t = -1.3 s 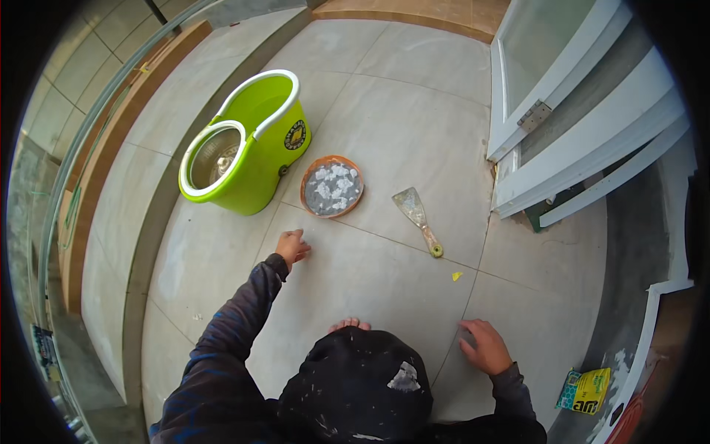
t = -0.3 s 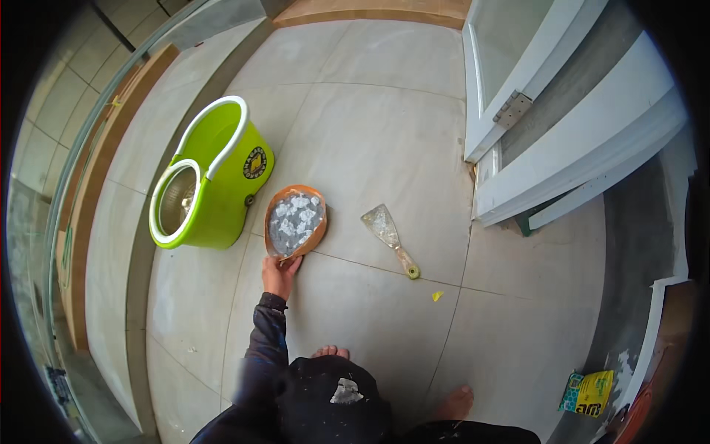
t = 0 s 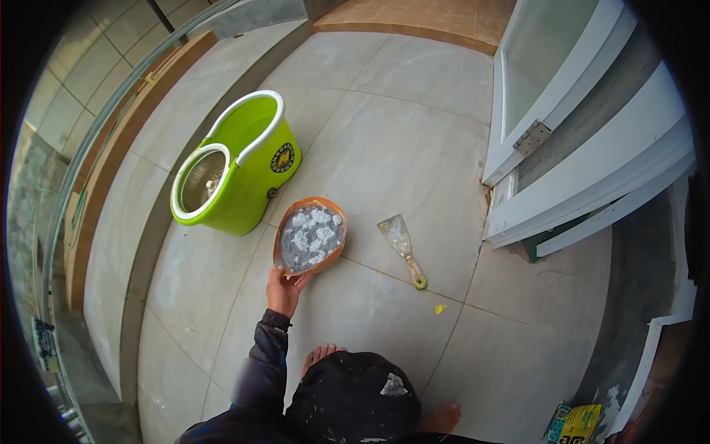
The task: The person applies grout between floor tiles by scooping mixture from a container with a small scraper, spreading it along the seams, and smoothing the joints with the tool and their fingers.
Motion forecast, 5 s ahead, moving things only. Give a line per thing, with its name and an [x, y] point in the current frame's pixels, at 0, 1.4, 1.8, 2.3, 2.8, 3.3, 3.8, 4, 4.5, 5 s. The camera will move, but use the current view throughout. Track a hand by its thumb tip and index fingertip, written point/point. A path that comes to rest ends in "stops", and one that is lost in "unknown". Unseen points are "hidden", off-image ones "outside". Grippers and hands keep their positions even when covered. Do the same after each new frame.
orange bowl of gray grout: [311, 236] hidden hidden hidden outside [185, 45] [198, 57] [200, 57] [205, 58] [208, 58]
metal putty knife: [403, 250] hidden outside outside outside [236, 36] outside outside [236, 16] [227, 43]
short red hose piece: hidden [230, 25] [230, 25] [230, 25] [230, 25] [225, 28] outside outside stops

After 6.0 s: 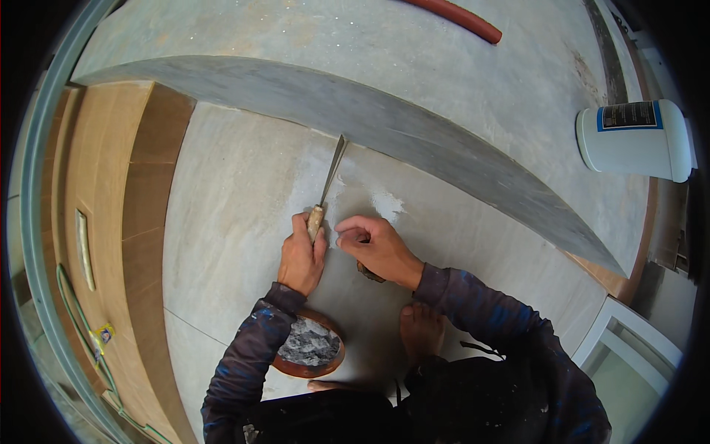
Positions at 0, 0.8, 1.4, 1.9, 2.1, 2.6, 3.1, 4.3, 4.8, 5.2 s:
metal putty knife: [328, 183] [322, 201] [250, 273] [229, 282] [226, 281] [239, 269] [275, 298] [239, 398] stops
small brown square scraper: [369, 271] [383, 269] [342, 211] [340, 227] [340, 213] [344, 214] [433, 306] [291, 412] [276, 420] [274, 417]
left hand: [321, 231]/[310, 218] [312, 242]/[298, 242] [255, 315]/[246, 308] [242, 317]/[239, 318] [240, 316]/[237, 317] [251, 306]/[247, 307] [310, 320]/[303, 309] [265, 412]/[260, 411] stops
right hand: [341, 242]/[339, 232] [355, 239]/[354, 230] [337, 209]/[327, 191] [325, 232]/[318, 223] [326, 213]/[324, 202] [336, 215]/[326, 196] [421, 291]/[409, 281] [292, 416]/[287, 406] [279, 421]/[268, 417] [281, 420]/[269, 415]

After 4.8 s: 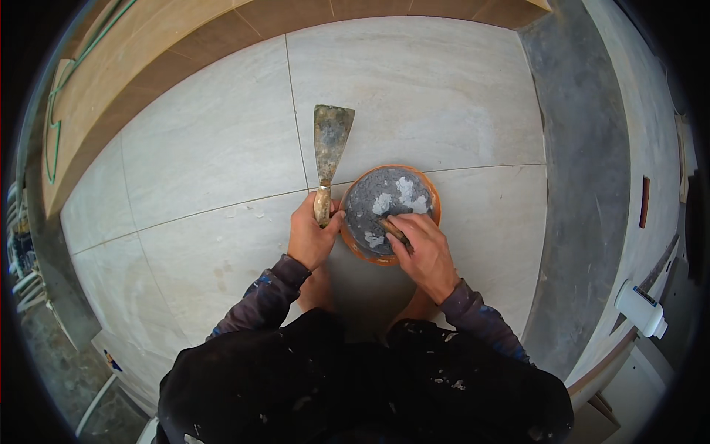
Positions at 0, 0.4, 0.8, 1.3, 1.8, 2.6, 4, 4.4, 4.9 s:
metal putty knife: [328, 159] [325, 159] [334, 153] [350, 158] [362, 157] [369, 145] hidden [430, 247] [378, 182]
small brown square scraper: [395, 232] [370, 229] [393, 224] [489, 209] [575, 181] [567, 166] hidden [597, 217] [567, 168]
left hand: [341, 214]/[332, 207] [335, 215]/[326, 209] [343, 209]/[334, 202] [362, 215]/[352, 211] [373, 215]/[368, 204] [384, 201]/[381, 190] unknown
right hand: [393, 238]/[393, 219] [374, 240]/[370, 219] [393, 226]/[391, 214] [488, 210]/[483, 201] [571, 183]/[580, 178] [562, 172]/[571, 162] unknown

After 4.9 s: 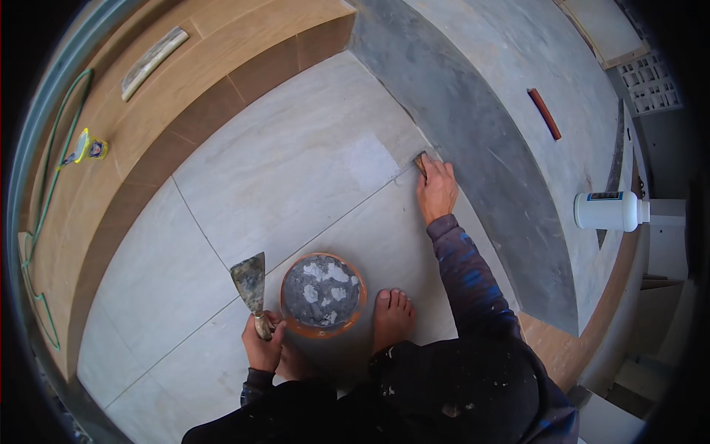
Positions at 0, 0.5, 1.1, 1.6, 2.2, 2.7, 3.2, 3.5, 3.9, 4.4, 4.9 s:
metal putty knife: [253, 293] [252, 281] [252, 275] [253, 275] [243, 287] [242, 296] [237, 296] [248, 286] [249, 298] [249, 304] [253, 305]
small brown square scraper: [422, 164] [422, 161] [393, 165] [414, 155] [341, 264] [275, 325] [282, 322] [303, 314] [346, 241] [369, 214] [334, 238]
left hand: [283, 323]/[273, 319] [280, 308]/[272, 303] [276, 306]/[269, 299] [275, 306]/[269, 300] [267, 316]/[260, 312] [266, 328]/[259, 322] [261, 329]/[254, 324] [270, 323]/[263, 317] [267, 325]/[260, 311] [274, 331]/[267, 317] [279, 332]/[271, 321]
right hand: [422, 175]/[423, 157] [416, 170]/[417, 156] [394, 184]/[389, 166] [413, 168]/[411, 150] [339, 270]/[337, 259] [289, 330]/[273, 318] [283, 328]/[278, 318] [301, 320]/[297, 310] [343, 249]/[341, 236] [364, 223]/[364, 212] [339, 238]/[341, 228]

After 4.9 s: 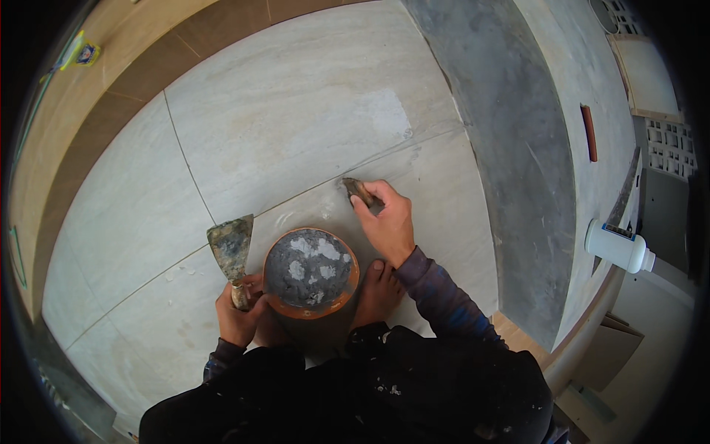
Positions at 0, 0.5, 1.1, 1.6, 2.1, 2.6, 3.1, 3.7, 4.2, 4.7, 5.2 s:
metal putty knife: [233, 259] [199, 252] [216, 253] [228, 253] [219, 271] [183, 278] [185, 266] [232, 269] [230, 291] [172, 318] [175, 322]
small brown square scraper: [359, 192] [427, 142] [338, 180] [362, 167] [337, 190] [345, 179] [310, 197] [418, 134] [273, 235] [276, 235] [224, 254]
left hand: [261, 297]/[253, 283] [240, 281]/[230, 280] [243, 290]/[235, 275] [251, 291]/[244, 279] [242, 303]/[235, 288] [219, 304]/[211, 295] [218, 297]/[211, 298] [253, 296]/[247, 281] [253, 320]/[247, 311] [210, 333]/[204, 328] [206, 342]/[201, 347]
right hand: [365, 192]/[371, 181] [428, 153]/[432, 140] [345, 201]/[337, 185] [362, 182]/[365, 164] [349, 204]/[339, 192] [347, 192]/[350, 172] [323, 212]/[309, 197] [420, 147]/[422, 132] [290, 239]/[275, 221] [294, 244]/[275, 239] [249, 251]/[230, 252]

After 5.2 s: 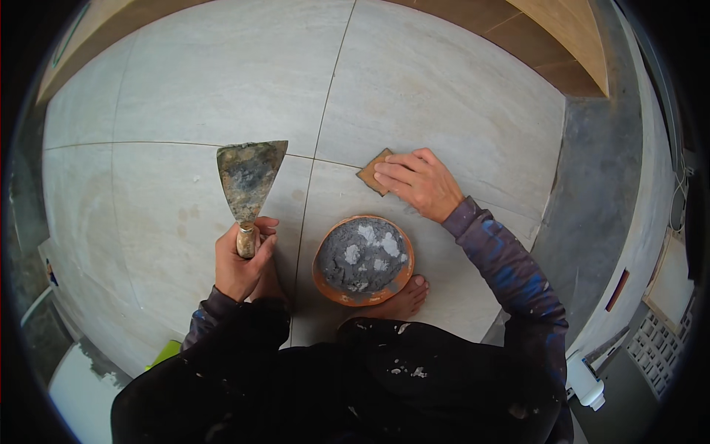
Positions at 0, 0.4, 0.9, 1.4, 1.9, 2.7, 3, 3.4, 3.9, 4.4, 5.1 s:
metal putty knife: [248, 193] [217, 206] [214, 204] [246, 199] [346, 203] [297, 191] [242, 162] [216, 164] [226, 167] [182, 197] [160, 232]
small brown square scraper: [376, 172] [353, 158] [456, 218] [512, 194] [483, 211] [467, 179] [373, 173] [458, 198] [494, 197] [305, 172] [303, 192]
left hand: [269, 240]/[258, 241] [241, 245]/[234, 247] [240, 244]/[231, 247] [277, 239]/[267, 242] [337, 250]/[336, 233] [296, 237]/[293, 225] [273, 220]/[263, 216] [255, 217]/[241, 216] [263, 219]/[251, 217] [214, 243]/[204, 246] [189, 261]/[184, 260]
right hand: [403, 189]/[387, 175] [376, 169]/[363, 165] [470, 223]/[454, 219] [511, 203]/[515, 189] [479, 219]/[487, 206] [466, 190]/[474, 178] [392, 188]/[395, 169] [459, 218]/[460, 198] [489, 206]/[498, 197] [326, 193]/[310, 174] [323, 196]/[306, 192]

